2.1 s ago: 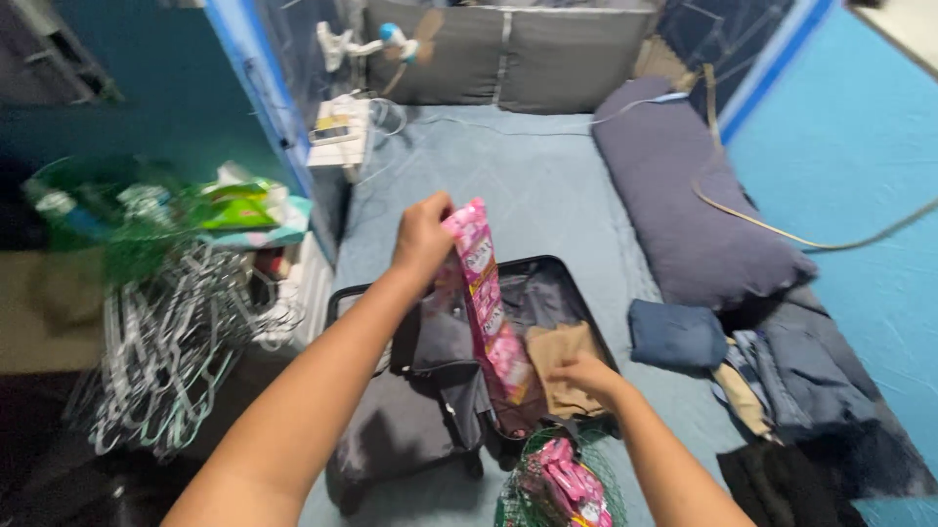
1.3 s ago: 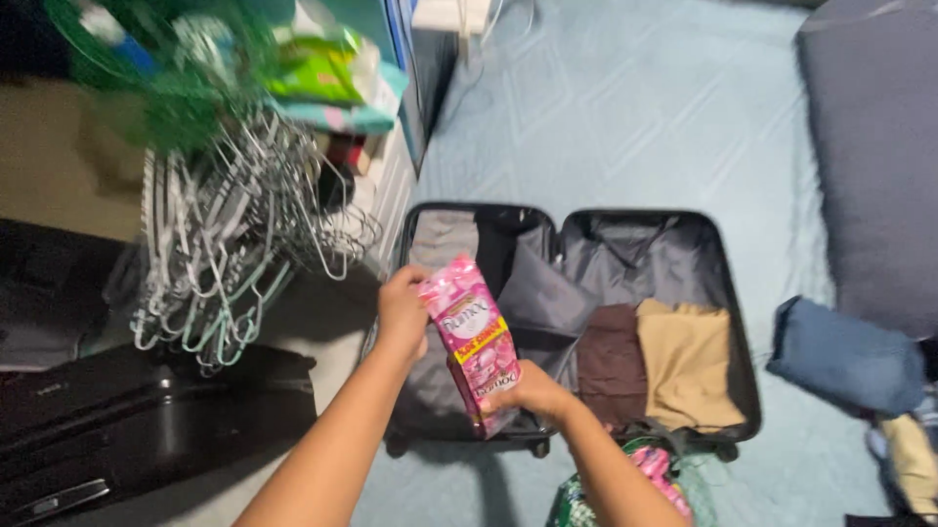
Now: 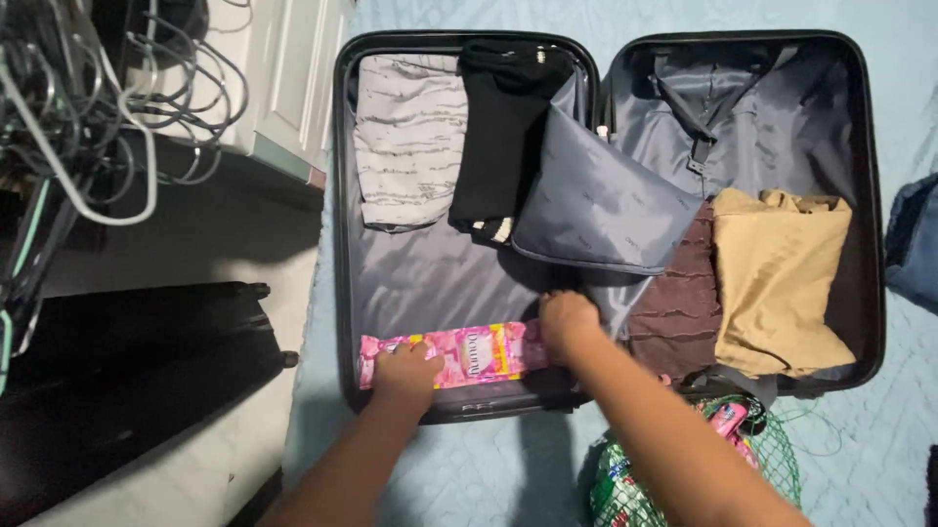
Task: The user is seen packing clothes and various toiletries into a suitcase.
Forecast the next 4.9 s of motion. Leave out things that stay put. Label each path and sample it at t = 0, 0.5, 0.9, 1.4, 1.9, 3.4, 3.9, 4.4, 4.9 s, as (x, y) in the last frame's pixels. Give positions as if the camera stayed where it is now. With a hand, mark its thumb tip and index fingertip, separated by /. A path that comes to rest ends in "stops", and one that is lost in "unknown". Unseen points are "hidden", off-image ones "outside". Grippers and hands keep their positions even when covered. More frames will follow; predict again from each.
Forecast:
pink Downy sachet strip: (457, 356) (426, 353) (360, 334) stops
pink Downy sachet strip: hidden hidden outside outside (729, 513) hidden hidden hidden hidden
left hand: (432, 373)/(443, 360) (449, 382)/(438, 379) (727, 485)/(703, 481) (697, 464)/(683, 458) outside/(756, 505) unknown
right hand: (562, 359)/(560, 333) (551, 368)/(545, 354) (735, 494)/(738, 483) (737, 522)/(708, 478) (720, 500)/(711, 504) unknown

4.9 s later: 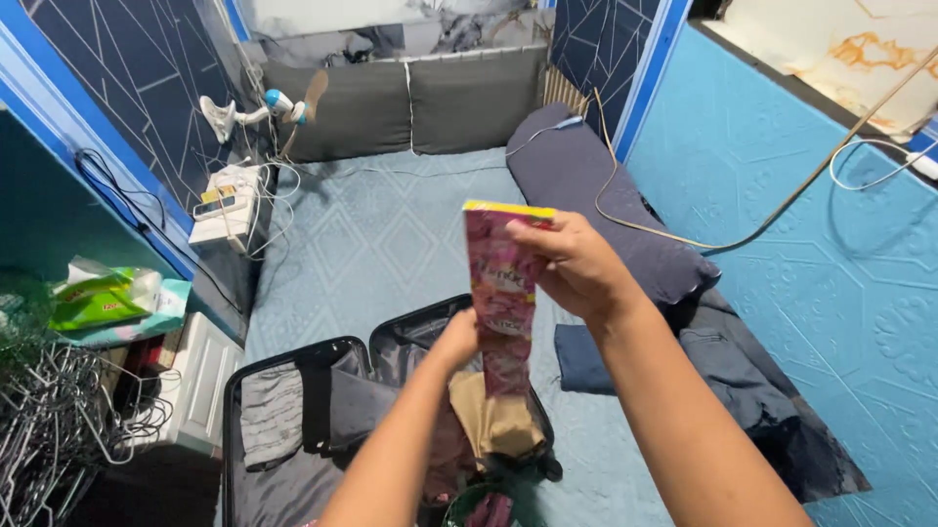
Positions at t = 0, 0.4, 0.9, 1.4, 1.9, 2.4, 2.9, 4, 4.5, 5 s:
pink Downy sachet strip: (503, 307) (542, 291) (434, 358) (313, 411) (301, 451) (339, 437) (322, 430) stops
plain pink packet strip: (494, 511) (494, 511) (494, 511) (494, 511) (494, 511) (494, 511) (494, 511) (494, 421) (527, 402) (467, 362)
left hand: (511, 343)/(512, 317) (488, 350)/(488, 353) (402, 321)/(384, 307) (277, 392)/(263, 378) (235, 462)/(223, 456) (303, 452)/(301, 444) (337, 462)/(334, 434) (499, 450)/(500, 419) (536, 428)/(527, 407) (461, 367)/(472, 358)
right hand: (509, 232)/(486, 223) (638, 171)/(624, 160) (522, 354)/(504, 347) (386, 408)/(360, 409) (361, 448)/(354, 445) (389, 442)/(390, 447) (352, 446)/(356, 414) (521, 480)/(527, 487) (576, 401)/(567, 412) (499, 412)/(491, 396)

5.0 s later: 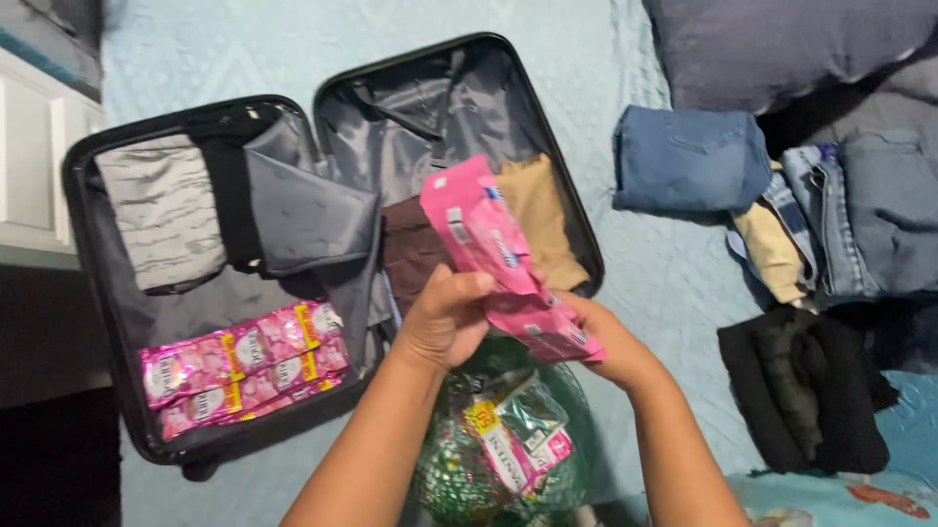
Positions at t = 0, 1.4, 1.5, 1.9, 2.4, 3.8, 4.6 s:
plain pink packet strip: (501, 263) (283, 286) (293, 285) (272, 269) (274, 294) stops
black garment with white stripes: (230, 190) (230, 190) (230, 190) (230, 190) (230, 190) (271, 171) (427, 184)
grey suitcase divider flap: (311, 212) (311, 212) (311, 212) (311, 212) (277, 185) (378, 200) (368, 208)
left hand: (490, 279)/(511, 253) (247, 293)/(249, 290) (256, 298)/(255, 297) (260, 281)/(236, 243) (298, 277)/(243, 235) (289, 217)/(294, 218) (369, 233)/(404, 204)
right hand: (540, 335)/(526, 301) (357, 260)/(369, 249) (385, 257)/(388, 257) (312, 291)/(304, 260) (330, 257)/(343, 224) (364, 231)/(369, 206) (499, 207)/(488, 189)

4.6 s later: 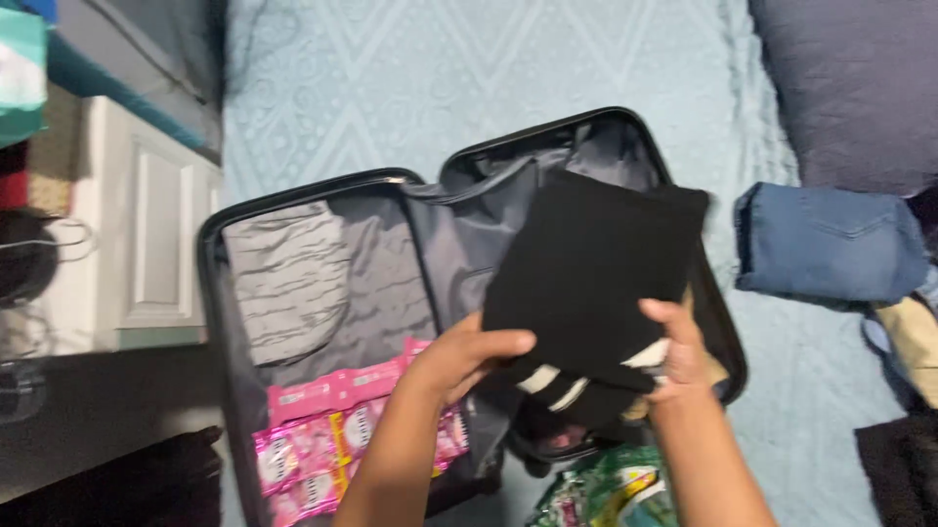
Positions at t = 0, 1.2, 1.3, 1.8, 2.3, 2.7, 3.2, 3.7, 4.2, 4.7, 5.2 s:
black garment with white stripes: (589, 293) (634, 302) (639, 304) (668, 294) stops
light grey patterned garment: (289, 281) (289, 281) (296, 270) (411, 272) (664, 333) (583, 331) stops
pink and yellow Pantene sachets: (665, 516) (665, 516) (665, 516) (665, 516) (665, 516) (665, 516) (665, 516) outside outside outside outside
green mesh basket: (608, 490) (608, 490) (608, 490) (608, 490) (608, 490) outside outside outside stops
left hand: (520, 346)/(542, 301) (403, 315)/(384, 288) (375, 332)/(360, 312) (410, 336)/(414, 313) (539, 348)/(531, 332) (579, 430)/(588, 379) outside (622, 483)/(608, 473) (628, 443)/(623, 435) (872, 519)/(849, 519) (547, 519)/(576, 514)
right hand: (648, 307)/(625, 280) (604, 356)/(629, 332) (608, 354)/(634, 332) (514, 340)/(498, 325) (679, 347)/(655, 301) (663, 391)/(657, 382) (714, 486)/(703, 471) outside/(693, 522) outside outside (645, 467)/(628, 426)

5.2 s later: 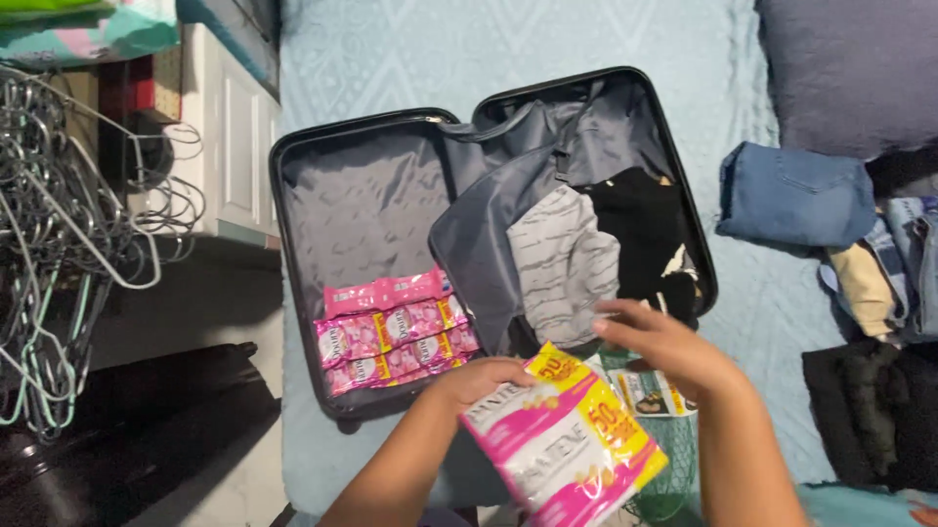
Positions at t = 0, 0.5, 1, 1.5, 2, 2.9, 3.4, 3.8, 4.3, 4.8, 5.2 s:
pink and yellow Pantene sachets: (564, 439) (397, 296) (364, 294) (376, 246) (348, 260) (355, 249) stops
green and white conditioner sachets: (649, 392) (649, 392) (649, 392) (649, 392) (649, 392) (656, 400) (760, 406) (794, 404) (799, 440) (862, 434) (876, 393)
magenta and white sachets: hidden hidden hidden hidden hidden (641, 455) (641, 455) (641, 455) (641, 455) (704, 427) (632, 392)
green mesh basket: (645, 446) (645, 446) (645, 446) (645, 446) (645, 446) (623, 449) (588, 443) stops
left hand: (530, 378)/(551, 380) (362, 271)/(390, 270) (344, 310)/(364, 299) (351, 261)/(344, 247) (375, 287)/(364, 264) (663, 369)/(666, 351) (699, 416)/(686, 392) (717, 406)/(706, 398) (854, 435)/(825, 416) (838, 478)/(801, 382) (718, 489)/(690, 400)
right hand: (600, 328)/(594, 314) (496, 239)/(430, 255) (416, 285)/(414, 270) (402, 253)/(405, 229) (411, 269)/(415, 253) (696, 399)/(700, 396) (867, 412)/(862, 406) (907, 416)/(910, 413) (786, 454)/(774, 431) outside outside

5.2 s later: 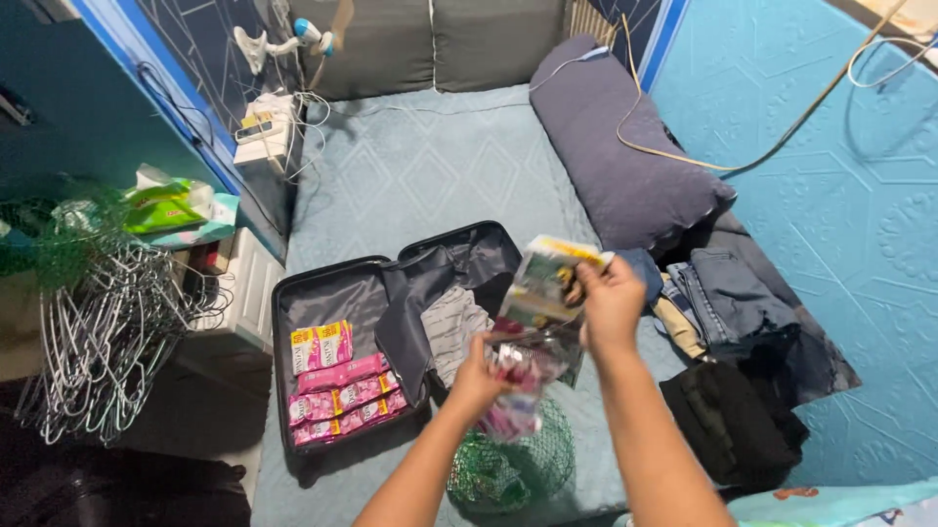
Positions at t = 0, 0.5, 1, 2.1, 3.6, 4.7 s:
green and white conditioner sachets: (545, 293) (530, 295) (473, 305) (346, 301) (373, 313) (378, 289)
magenta and white sachets: (516, 392) (503, 408) (503, 408) (503, 408) (503, 408) (519, 409)
grey suitcase divider flap: (403, 329) (403, 329) (403, 329) (403, 329) (445, 303) (429, 289)
left hand: (518, 386)/(494, 339) (491, 283)/(491, 273) (458, 288)/(446, 233) (340, 293)/(357, 287) (379, 318)/(353, 302) (497, 376)/(491, 373)
right hand: (580, 264)/(578, 259) (543, 259)/(538, 254) (493, 267)/(506, 221) (365, 329)/(367, 303) (505, 314)/(512, 316) (550, 389)/(550, 384)

